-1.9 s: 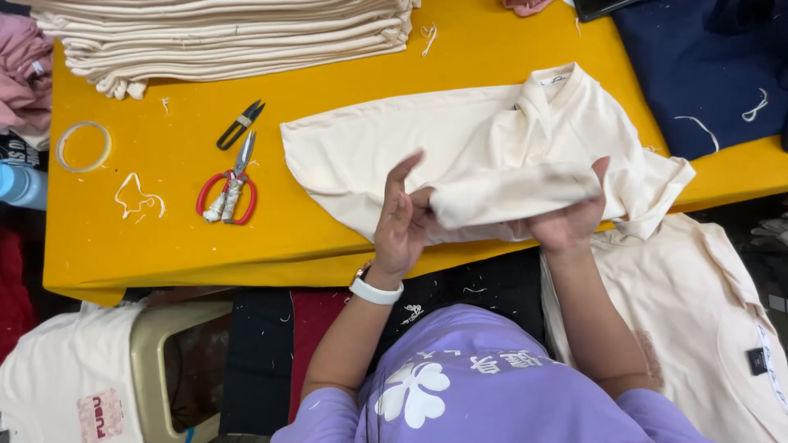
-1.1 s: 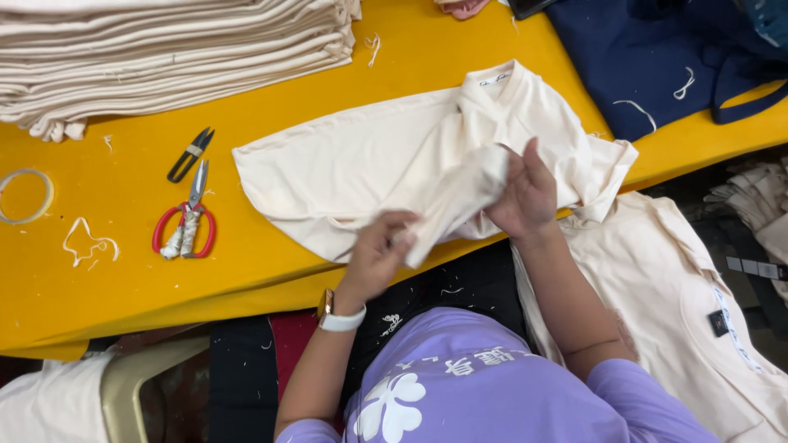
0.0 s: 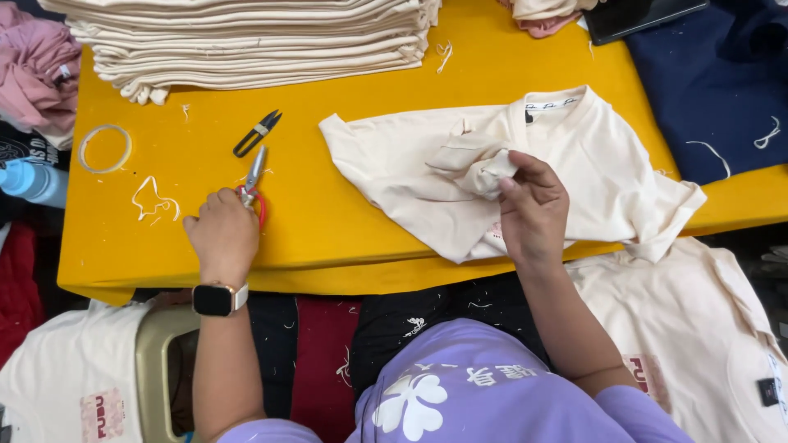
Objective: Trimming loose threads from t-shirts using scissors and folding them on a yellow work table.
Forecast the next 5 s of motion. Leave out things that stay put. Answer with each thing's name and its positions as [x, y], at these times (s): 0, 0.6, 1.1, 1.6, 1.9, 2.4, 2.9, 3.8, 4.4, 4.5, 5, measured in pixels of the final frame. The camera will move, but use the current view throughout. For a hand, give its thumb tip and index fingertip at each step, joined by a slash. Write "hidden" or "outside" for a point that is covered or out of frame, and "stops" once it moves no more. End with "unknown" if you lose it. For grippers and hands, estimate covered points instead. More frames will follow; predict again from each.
red-handled scissors: [250, 191] [413, 199] [412, 194] [436, 193] [401, 190] [406, 208] [406, 207] [446, 224] stops
left hand: [249, 209]/[231, 204] [452, 201]/[432, 194] [457, 200]/[434, 187] [437, 210]/[430, 198] [398, 216]/[394, 190] [370, 226]/[385, 202] [374, 235]/[386, 207] [440, 258]/[429, 231] [438, 260]/[432, 230] stops
right hand: [503, 185]/[514, 156] [463, 209]/[476, 172] [460, 210]/[471, 173] [461, 212]/[470, 176] [461, 208]/[472, 168] [464, 204]/[478, 166] [465, 204]/[480, 166] [471, 204]/[498, 158] stops

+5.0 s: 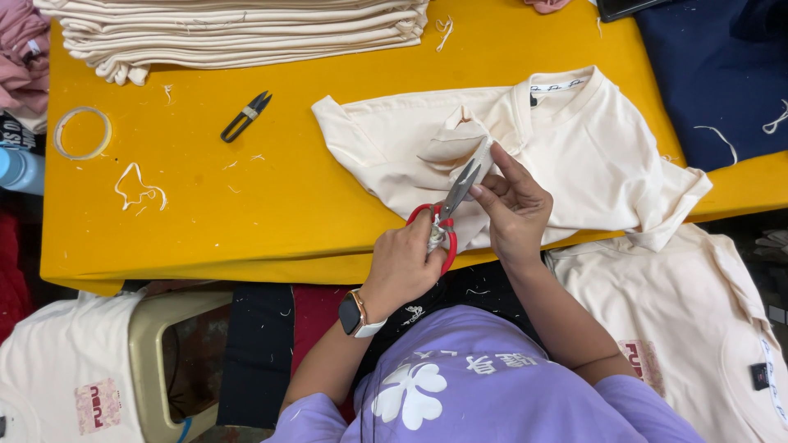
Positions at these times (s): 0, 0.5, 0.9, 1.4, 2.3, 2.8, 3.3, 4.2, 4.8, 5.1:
red-handled scissors: [445, 213] [443, 213] [442, 215] [419, 192] [410, 216] [446, 227] [452, 226] [461, 222] stops
left hand: [438, 251]/[433, 220] [438, 252]/[430, 220] [435, 252]/[431, 226] [463, 203]/[435, 191] [439, 237]/[431, 203] [443, 259]/[437, 244] [442, 261]/[441, 245] [455, 259]/[453, 241] stops
right hand: [468, 188]/[498, 146] [466, 192]/[493, 148] [471, 189]/[497, 151] [459, 207]/[506, 135] [467, 197]/[492, 142] [476, 201]/[510, 148] [488, 194]/[515, 153] [485, 205]/[512, 158] stops

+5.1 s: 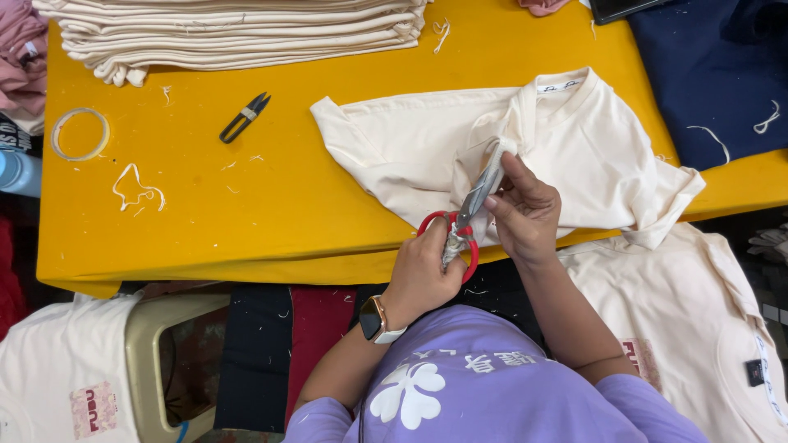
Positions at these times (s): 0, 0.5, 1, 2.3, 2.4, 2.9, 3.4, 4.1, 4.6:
cream FUBU t-shirt: [520, 148] [518, 151] [518, 150] [517, 151] [516, 149] [516, 145] [506, 154] [505, 153] [513, 151]
right hand: [486, 203]/[510, 159] [490, 198]/[510, 161] [495, 201]/[511, 165] [490, 202]/[511, 161] [501, 192]/[512, 166] [494, 197]/[517, 151] [484, 208]/[514, 146] [483, 205]/[514, 152] [498, 193]/[516, 163]

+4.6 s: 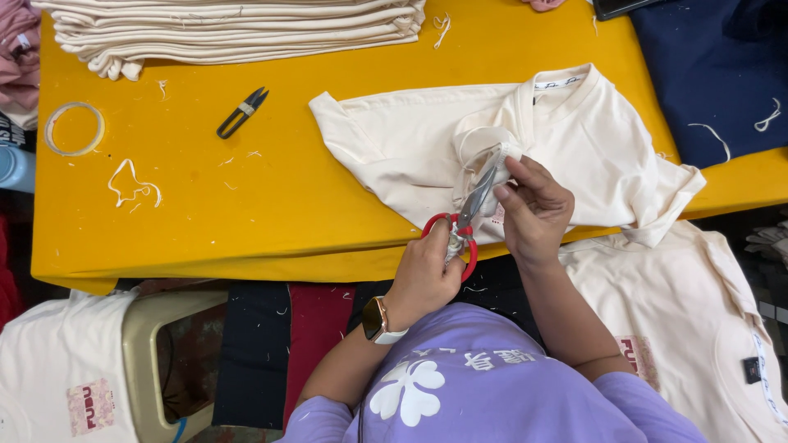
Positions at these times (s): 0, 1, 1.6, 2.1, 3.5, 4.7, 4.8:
right hand: [499, 191]/[518, 160] [486, 204]/[511, 151] [492, 194]/[524, 132] [489, 197]/[523, 139] [483, 202]/[514, 150] [490, 200]/[513, 157] [501, 193]/[518, 160]

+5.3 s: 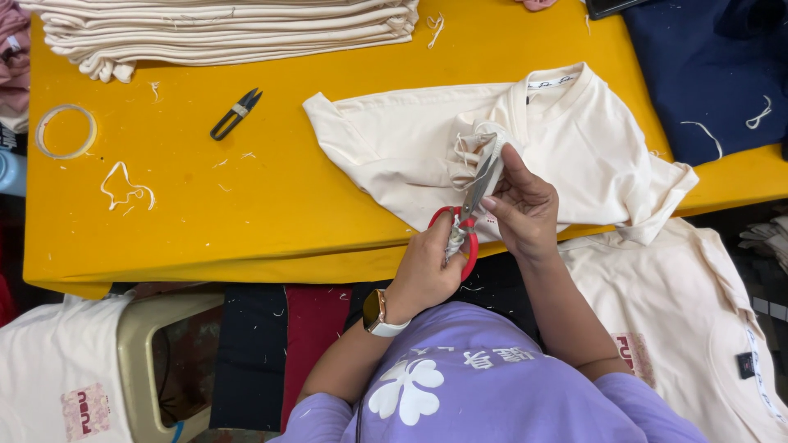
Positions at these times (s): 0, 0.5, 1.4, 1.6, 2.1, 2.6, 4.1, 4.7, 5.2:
red-handled scissors: [464, 215] [465, 214] [436, 206] [429, 211] [451, 221] [453, 219] [453, 208] [447, 228] [443, 221]
left hand: [462, 255]/[459, 235] [464, 249]/[464, 226] [464, 230]/[446, 212] [451, 236]/[437, 210] [449, 257]/[444, 239] [454, 253]/[451, 233] [450, 245]/[451, 220] [443, 264]/[439, 240] [446, 253]/[445, 226]
right hand: [483, 203]/[509, 148] [480, 208]/[507, 145] [472, 202]/[481, 159] [468, 198]/[484, 156] [469, 197]/[492, 156] [467, 197]/[490, 157] [464, 207]/[488, 162] [474, 198]/[503, 146] [472, 198]/[503, 147]

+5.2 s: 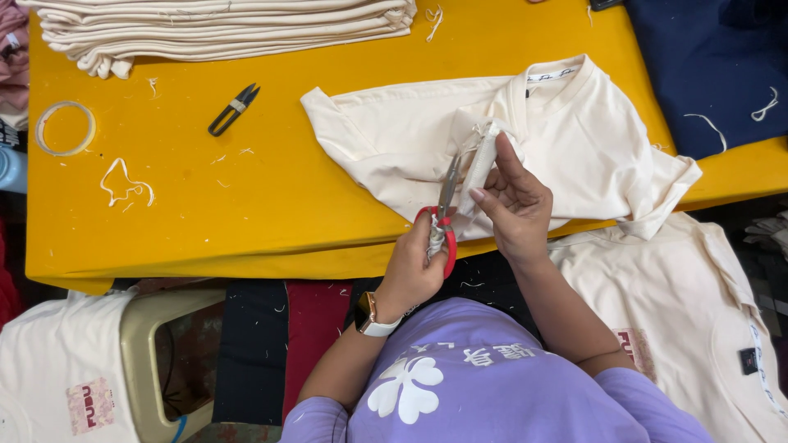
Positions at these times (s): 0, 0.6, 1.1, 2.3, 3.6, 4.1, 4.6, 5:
cream FUBU t-shirt: [512, 143] [495, 147] [511, 167] [515, 178] [469, 96] [475, 96] [471, 100] [471, 92]
red-handled scissors: [441, 217] [445, 223] [232, 184] hidden [228, 189] [228, 189] [224, 190] [337, 152]
left hand: [445, 249]/[444, 222] [440, 260]/[439, 235] [239, 193]/[224, 206] [230, 156]/[181, 116] [357, 188]/[372, 167] [380, 191]/[400, 177] [220, 208]/[211, 203] [329, 181]/[333, 147]
right hand: [470, 194]/[502, 142] [471, 196]/[503, 131] [453, 278]/[449, 270] outside [590, 95]/[590, 91] [396, 145]/[396, 140] [396, 146]/[398, 145] [416, 118]/[414, 121]

